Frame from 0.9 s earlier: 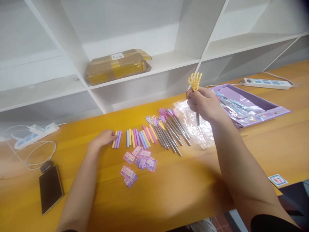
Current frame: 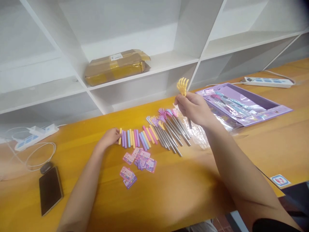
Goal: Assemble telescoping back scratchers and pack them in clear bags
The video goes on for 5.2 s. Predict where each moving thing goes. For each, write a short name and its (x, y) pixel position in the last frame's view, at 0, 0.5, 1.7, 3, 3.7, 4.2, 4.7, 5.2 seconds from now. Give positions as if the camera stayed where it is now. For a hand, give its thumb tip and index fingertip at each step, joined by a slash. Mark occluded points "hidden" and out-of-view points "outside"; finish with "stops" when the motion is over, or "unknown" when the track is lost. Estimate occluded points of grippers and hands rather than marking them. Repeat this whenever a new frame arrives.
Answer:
telescoping metal back scratcher with yellow claw: (186, 104) (185, 100) (166, 109) (151, 114) (152, 119) (150, 120) (150, 123) (152, 130)
yellow handle grip: (120, 136) (115, 125) (122, 124) (111, 125) (102, 131) (101, 131) (101, 132) (116, 136)
left hand: (123, 135)/(122, 136) (114, 129)/(116, 129) (121, 126)/(126, 122) (111, 128)/(115, 123) (108, 131)/(106, 129) (111, 131)/(105, 129) (113, 133)/(104, 132) (129, 138)/(120, 137)
right hand: (175, 95)/(178, 105) (179, 91)/(176, 105) (175, 98)/(174, 104) (171, 101)/(173, 102) (166, 120)/(171, 112) (173, 116)/(166, 114) (171, 118)/(164, 120) (164, 127)/(158, 129)

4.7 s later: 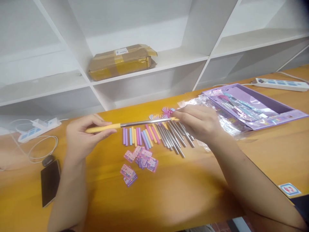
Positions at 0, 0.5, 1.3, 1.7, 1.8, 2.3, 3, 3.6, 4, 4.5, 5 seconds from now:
telescoping metal back scratcher with yellow claw: (154, 121) (156, 129) (153, 134) (153, 135) (152, 135) (146, 133) (154, 100) (151, 87) (145, 92) (144, 96) (141, 106)
yellow handle grip: (103, 128) (119, 133) (124, 137) (125, 138) (124, 138) (124, 136) hidden hidden hidden hidden hidden
left hand: (116, 129)/(107, 129) (132, 136)/(123, 135) (136, 142)/(130, 138) (137, 142)/(131, 139) (138, 142)/(131, 139) (130, 140)/(133, 134) (80, 117)/(80, 115) (56, 113)/(53, 109) (50, 118)/(47, 117) (47, 119)/(46, 122) (92, 123)/(96, 120)
right hand: (177, 117)/(170, 119) (170, 126)/(163, 128) (165, 131)/(158, 133) (166, 131)/(159, 132) (165, 131)/(159, 133) (157, 132)/(154, 134) (220, 81)/(221, 88) (236, 68)/(243, 66) (233, 72)/(238, 71) (229, 75)/(230, 76) (185, 95)/(183, 98)

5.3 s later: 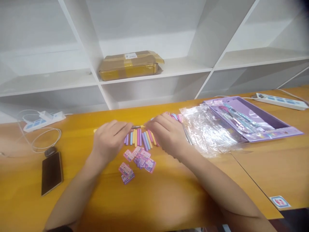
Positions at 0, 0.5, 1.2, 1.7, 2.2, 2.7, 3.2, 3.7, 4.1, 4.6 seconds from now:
telescoping metal back scratcher with yellow claw: (140, 127) (140, 126) (139, 127) (148, 101) (152, 99) (154, 96) (152, 98) (150, 100) (138, 127) (138, 129)
left hand: (127, 129)/(133, 128) (130, 130)/(132, 129) (130, 131)/(133, 129) (83, 112)/(83, 111) (80, 109)/(78, 109) (79, 108)/(77, 109) (77, 107)/(76, 109) (86, 111)/(86, 112) (132, 130)/(131, 130) (133, 132)/(131, 131)
right hand: (150, 126)/(146, 128) (146, 126)/(147, 128) (144, 129)/(143, 128) (206, 91)/(202, 96) (214, 92)/(216, 91) (229, 88)/(224, 85) (220, 91)/(219, 90) (210, 92)/(207, 93) (148, 127)/(142, 128) (146, 129)/(144, 130)

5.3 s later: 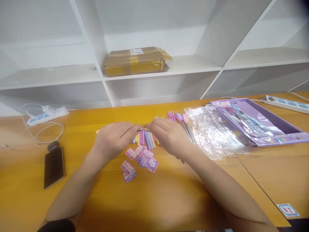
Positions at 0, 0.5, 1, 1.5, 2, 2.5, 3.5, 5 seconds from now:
telescoping metal back scratcher with yellow claw: (143, 129) (144, 129) (144, 128) (157, 97) (156, 97) (157, 95) (157, 98) (147, 123)
yellow handle grip: (113, 131) (113, 132) (114, 132) (52, 107) (49, 106) (46, 105) (47, 108) hidden
left hand: (134, 131)/(139, 129) (133, 131)/(139, 131) (135, 131)/(140, 131) (78, 105)/(74, 105) (74, 104)/(72, 105) (75, 104)/(73, 103) (71, 106)/(73, 106) (136, 131)/(137, 132)
right hand: (153, 130)/(146, 130) (153, 131)/(145, 129) (153, 128)/(146, 129) (230, 89)/(224, 91) (238, 91)/(226, 92) (236, 90)/(226, 87) (244, 91)/(230, 90) (210, 119)/(221, 119)

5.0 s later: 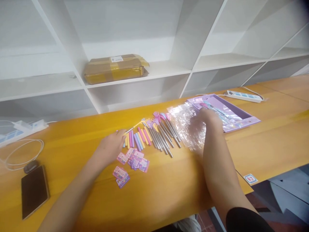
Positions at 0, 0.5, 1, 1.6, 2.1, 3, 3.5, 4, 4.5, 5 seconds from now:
telescoping metal back scratcher with yellow claw: (135, 126) (134, 126) (134, 127) (132, 121) (134, 123) (137, 130) (136, 130) (145, 121) (142, 125) (141, 129)
clear plastic bag: (192, 126) (192, 126) (189, 125) (188, 89) (128, 114) (77, 107) (19, 116) (90, 125) (111, 128) (109, 132)
left hand: (125, 136)/(126, 137) (124, 136)/(124, 139) (125, 136)/(126, 139) (131, 137)/(133, 132) (141, 145)/(140, 149) (108, 122)/(113, 123) (94, 126)/(94, 128) (129, 137)/(126, 136) (125, 134)/(117, 132) (124, 132)/(118, 131)
right hand: (189, 116)/(198, 115) (187, 109)/(193, 112) (183, 120)/(189, 120) (189, 94)/(186, 99) (143, 120)/(140, 120) (140, 129)/(142, 140) (129, 141)/(135, 143) (132, 133)/(136, 137) (132, 135)/(138, 141) (134, 136)/(143, 143)

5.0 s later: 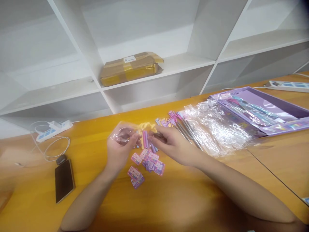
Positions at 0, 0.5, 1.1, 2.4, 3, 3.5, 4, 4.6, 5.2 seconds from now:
telescoping metal back scratcher with yellow claw: (155, 130) (155, 129) (156, 127) (134, 124) (120, 123) (120, 125) (113, 126) (111, 119) (115, 114)
yellow handle grip: hidden hidden hidden (155, 128) (144, 126) (144, 124) (139, 128) (132, 129) (132, 129)
clear plastic bag: (123, 133) (121, 128) (122, 129) (121, 123) (108, 119) (103, 124) (103, 124) (102, 116) (112, 111)
left hand: (138, 133)/(132, 131) (124, 124)/(128, 127) (128, 125)/(131, 127) (125, 123)/(128, 124) (126, 123)/(129, 121) (123, 122)/(129, 125) (135, 129)/(143, 133) (141, 131)/(147, 134) (150, 140)/(153, 145)
right hand: (148, 137)/(159, 144) (153, 129)/(159, 137) (156, 129)/(155, 130) (152, 129)/(166, 140) (154, 130)/(157, 130) (157, 126)/(162, 128) (152, 133)/(158, 133) (154, 137)/(147, 137) (150, 144)/(142, 142)

